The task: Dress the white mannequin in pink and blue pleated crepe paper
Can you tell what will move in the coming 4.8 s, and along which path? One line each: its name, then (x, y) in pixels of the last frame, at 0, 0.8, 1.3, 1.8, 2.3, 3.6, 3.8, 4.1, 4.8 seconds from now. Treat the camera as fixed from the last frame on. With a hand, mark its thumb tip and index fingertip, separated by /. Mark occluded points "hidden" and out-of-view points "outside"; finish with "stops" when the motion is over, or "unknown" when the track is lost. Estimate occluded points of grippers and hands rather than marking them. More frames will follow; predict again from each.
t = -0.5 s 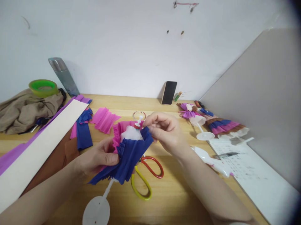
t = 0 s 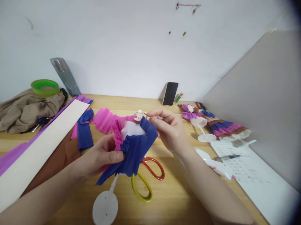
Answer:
white mannequin with pink crepe paper: (129, 137) (128, 125) (134, 127) (134, 126) (132, 125) stops
blue pleated crepe paper: (134, 151) (138, 132) (143, 134) (142, 133) (139, 131) (138, 132) stops
left hand: (126, 155)/(132, 148) (132, 140)/(124, 139) (139, 142)/(129, 142) (141, 142)/(132, 138) (141, 138)/(130, 134) (134, 136)/(132, 137) (135, 134)/(131, 133) (137, 133)/(133, 131) (138, 133)/(136, 131)
right hand: (150, 120)/(147, 118) (137, 132)/(137, 142) (142, 130)/(145, 146) (142, 130)/(143, 142) (138, 134)/(142, 149) (140, 137)/(145, 152) (139, 136)/(141, 150) (137, 133)/(137, 139) (139, 130)/(141, 137)

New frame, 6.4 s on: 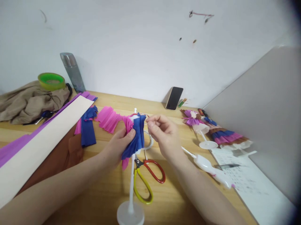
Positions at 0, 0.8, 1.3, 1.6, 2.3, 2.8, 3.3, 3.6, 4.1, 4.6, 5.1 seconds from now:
white mannequin with pink crepe paper: (133, 130) (141, 138) (142, 138) (142, 138) (136, 127) (136, 128) (140, 132) (140, 131) (136, 125) (136, 125) (133, 123)
blue pleated crepe paper: (138, 134) (145, 145) (146, 145) (146, 145) (141, 134) (143, 135) (146, 140) (145, 139) (141, 133) stops
left hand: (142, 128)/(142, 130) (151, 137)/(149, 138) (149, 137)/(149, 138) (151, 139)/(150, 138) (143, 131)/(142, 129) (143, 132)/(143, 131) (146, 134)/(146, 132) (146, 134)/(145, 131) (140, 129)/(139, 127) stops
right hand: (148, 119)/(149, 122) (144, 127)/(148, 131) (146, 124)/(150, 130) (147, 122)/(150, 123) (146, 133)/(154, 140) (153, 124)/(154, 121) (152, 124)/(154, 128) (152, 122)/(152, 122) (148, 128)/(159, 137) (142, 133)/(153, 139) (146, 127)/(151, 133)

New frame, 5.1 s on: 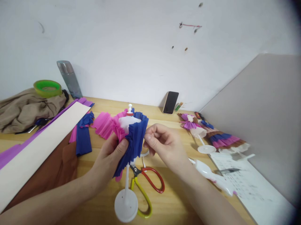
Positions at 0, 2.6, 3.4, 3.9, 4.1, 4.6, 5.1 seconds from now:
right hand: (141, 135)/(146, 141) (141, 136)/(144, 146) (136, 145)/(141, 151) (140, 142)/(143, 152) (138, 144)/(142, 152) (141, 142)/(144, 151) (139, 142)/(142, 150)

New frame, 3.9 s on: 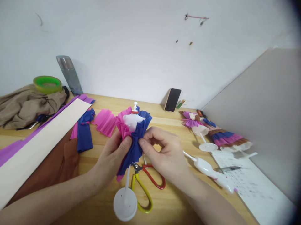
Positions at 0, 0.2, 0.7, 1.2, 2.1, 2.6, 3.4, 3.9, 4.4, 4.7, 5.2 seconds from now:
blue pleated crepe paper: (136, 139) (136, 139) (138, 140) (137, 139) (142, 136) (141, 138) (138, 136) (139, 134) (137, 137) stops
left hand: (136, 133)/(135, 134) (136, 134)/(136, 136) (135, 135)/(137, 130) (138, 135)/(137, 134) (138, 137)/(137, 131) (138, 137)/(137, 136) (134, 134)/(137, 135) (144, 144)/(141, 134) (132, 136)/(138, 131) (135, 144)/(138, 139) (136, 137)/(137, 136)
right hand: (142, 139)/(145, 149) (140, 141)/(144, 149) (143, 139)/(146, 148) (141, 139)/(144, 147) (142, 140)/(148, 157) (142, 138)/(151, 158) (135, 140)/(143, 153) (136, 141)/(146, 152) (135, 141)/(145, 152) (137, 141)/(148, 152) (136, 141)/(144, 151)

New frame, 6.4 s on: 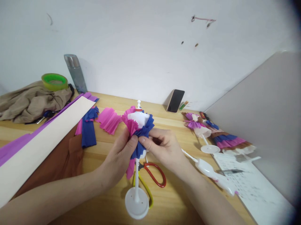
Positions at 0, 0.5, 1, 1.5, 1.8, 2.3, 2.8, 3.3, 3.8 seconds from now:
white mannequin with pink crepe paper: (137, 127) (143, 131) (141, 125) (136, 125) (138, 125) (138, 125) (141, 128) stops
blue pleated crepe paper: (142, 134) (156, 141) (149, 135) (142, 130) (143, 131) (141, 134) (143, 138) (145, 139) (146, 138)
left hand: (139, 132)/(142, 125) (139, 144)/(144, 140) (140, 135)/(143, 131) (143, 131)/(143, 123) (144, 133)/(143, 124) (137, 126)/(141, 128) (138, 129)/(144, 129) (148, 137)/(146, 135) (150, 140)/(146, 137)
right hand: (138, 138)/(148, 148) (140, 145)/(154, 156) (143, 135)/(150, 152) (139, 132)/(147, 147) (138, 132)/(146, 145) (142, 131)/(147, 142) (145, 133)/(153, 136) (148, 129)/(153, 138) (147, 131)/(153, 140)

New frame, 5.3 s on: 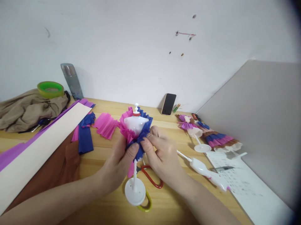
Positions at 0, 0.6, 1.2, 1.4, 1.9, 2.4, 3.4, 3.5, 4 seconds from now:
left hand: (139, 140)/(140, 128) (136, 148)/(139, 135) (135, 145)/(140, 137) (135, 147)/(139, 142) (135, 147)/(139, 146) (135, 148)/(140, 140) (135, 144)/(139, 131) (137, 143)/(139, 127) (134, 138)/(138, 126)
right hand: (143, 138)/(143, 152) (141, 142)/(142, 149) (143, 143)/(144, 145) (141, 142)/(139, 139) (142, 140)/(139, 137) (144, 143)/(141, 145) (143, 144)/(140, 148) (143, 142)/(139, 148) (142, 138)/(142, 144)

